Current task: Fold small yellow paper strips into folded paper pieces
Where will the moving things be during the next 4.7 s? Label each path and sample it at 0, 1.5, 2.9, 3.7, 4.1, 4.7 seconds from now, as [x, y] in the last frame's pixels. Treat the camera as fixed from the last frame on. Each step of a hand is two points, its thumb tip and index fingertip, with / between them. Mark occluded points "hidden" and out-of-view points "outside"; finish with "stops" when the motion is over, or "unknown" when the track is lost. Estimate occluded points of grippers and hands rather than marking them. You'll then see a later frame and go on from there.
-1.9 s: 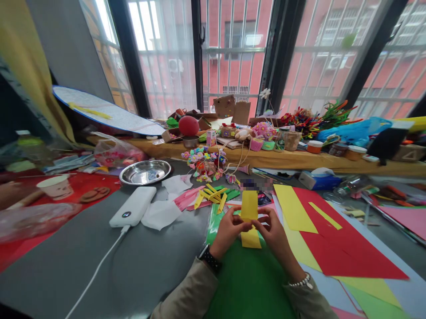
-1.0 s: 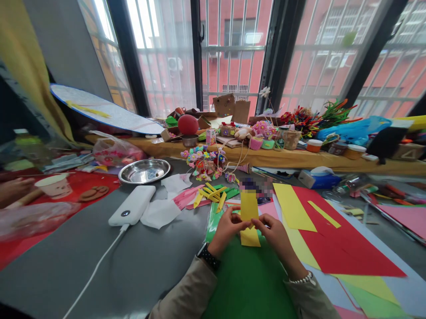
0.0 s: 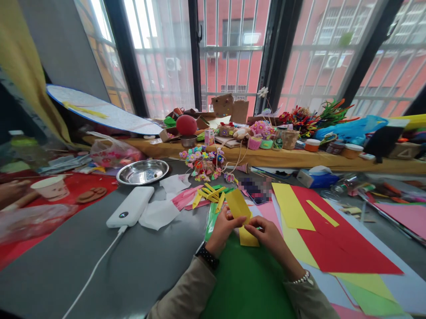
small yellow paper strip: [239, 207] [253, 223] [246, 231] stops
left hand: [247, 217]/[240, 207] [258, 240]/[254, 221] [246, 215]/[246, 223] [249, 218]/[248, 226] [249, 218]/[246, 229] [252, 222]/[250, 230]
right hand: [247, 226]/[249, 229] [259, 214]/[258, 213] [255, 222]/[248, 217] [254, 220]/[251, 217] [253, 224]/[252, 220] [255, 219]/[252, 221]

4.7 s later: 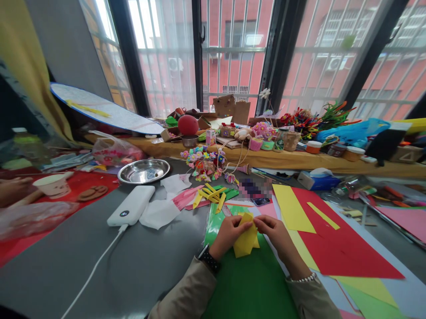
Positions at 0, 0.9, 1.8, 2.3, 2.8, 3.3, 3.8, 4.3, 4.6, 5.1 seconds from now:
small yellow paper strip: [245, 235] [245, 235] [245, 233] [244, 232] [243, 229] [246, 233] [252, 206] [243, 209] [240, 209] [248, 212]
left hand: [252, 223]/[250, 231] [253, 224]/[250, 232] [251, 223]/[246, 231] [249, 221]/[248, 227] [248, 220]/[244, 228] [252, 224]/[247, 233] [248, 215]/[241, 207] [244, 214]/[245, 216] [242, 213]/[239, 209] [247, 219]/[240, 207]
right hand: [255, 220]/[252, 222] [256, 220]/[254, 223] [253, 219]/[256, 228] [257, 216]/[258, 227] [253, 220]/[254, 229] [256, 218]/[257, 225] [267, 211]/[264, 214] [249, 224]/[250, 229] [256, 225]/[250, 215] [254, 227]/[247, 224]

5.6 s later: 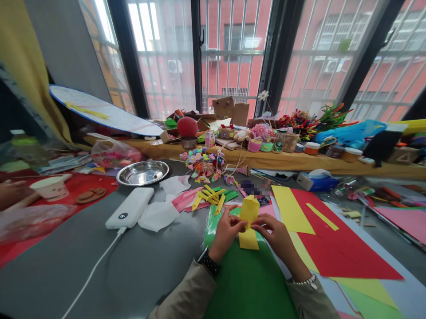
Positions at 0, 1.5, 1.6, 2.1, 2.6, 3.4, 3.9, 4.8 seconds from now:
small yellow paper strip: [249, 212] [246, 210] [246, 210] [244, 213] [244, 214] [241, 212] [239, 211] [234, 212]
left hand: [248, 222]/[240, 207] [252, 226]/[244, 212] [252, 226]/[244, 211] [253, 230]/[247, 216] [251, 225]/[244, 214] [248, 221]/[240, 210] [246, 219]/[238, 209] [243, 216]/[237, 209]
right hand: [253, 225]/[253, 227] [254, 221]/[258, 217] [254, 221]/[256, 218] [254, 221]/[255, 226] [253, 221]/[256, 229] [253, 221]/[252, 227] stops

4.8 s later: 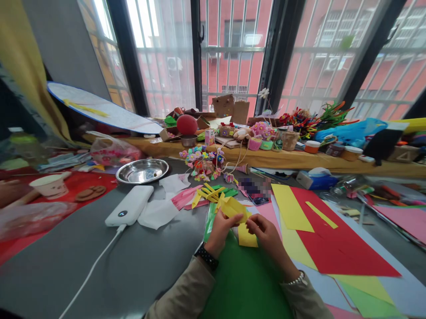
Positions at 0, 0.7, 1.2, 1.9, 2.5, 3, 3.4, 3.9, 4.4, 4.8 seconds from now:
small yellow paper strip: [234, 210] [243, 213] [246, 216] [248, 219] [249, 220] [248, 221] [248, 219] [248, 224] stops
left hand: [242, 214]/[237, 207] [232, 203]/[233, 200] [237, 210]/[236, 210] [243, 218]/[245, 211] [242, 217]/[245, 212] [243, 213]/[245, 215] [244, 216]/[244, 213] [245, 219]/[245, 217] [247, 221]/[248, 222] [246, 221]/[247, 222]
right hand: [248, 221]/[248, 225] [255, 218]/[255, 222] [260, 217]/[258, 220] [260, 217]/[255, 211] [260, 217]/[255, 215] [258, 218]/[254, 216] [256, 220]/[252, 214] [256, 219]/[253, 218] stops

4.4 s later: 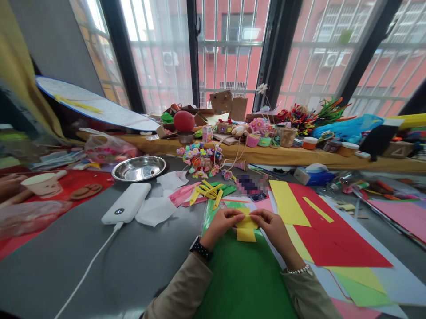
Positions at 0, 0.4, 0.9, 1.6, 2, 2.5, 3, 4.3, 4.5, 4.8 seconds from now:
small yellow paper strip: [246, 220] [245, 221] [245, 222] [245, 221] [245, 220] [245, 221] [245, 220] [239, 208] stops
left hand: [245, 216]/[246, 218] [244, 217]/[245, 218] [243, 217]/[244, 218] [243, 215]/[245, 218] [242, 214]/[244, 217] [244, 217]/[244, 219] [245, 217]/[245, 218] [240, 209]/[238, 210] [242, 211]/[240, 212] [244, 214]/[243, 213]
right hand: [253, 216]/[251, 217] [252, 216]/[249, 217] [251, 216]/[249, 218] [252, 215]/[252, 220] [254, 214]/[254, 219] [253, 215]/[254, 221] [249, 219]/[250, 222] [244, 222]/[243, 224] [247, 218]/[245, 222] [249, 216]/[247, 222]

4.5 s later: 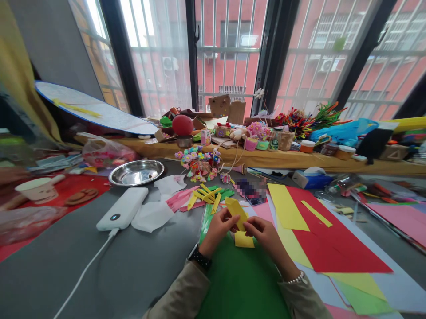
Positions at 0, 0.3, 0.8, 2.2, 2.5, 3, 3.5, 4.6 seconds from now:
small yellow paper strip: [236, 214] [236, 215] [236, 217] [242, 219] stops
right hand: [245, 223]/[244, 227] [248, 221]/[246, 227] [248, 222]/[249, 227] [253, 219]/[249, 215] [251, 221]/[247, 219] stops

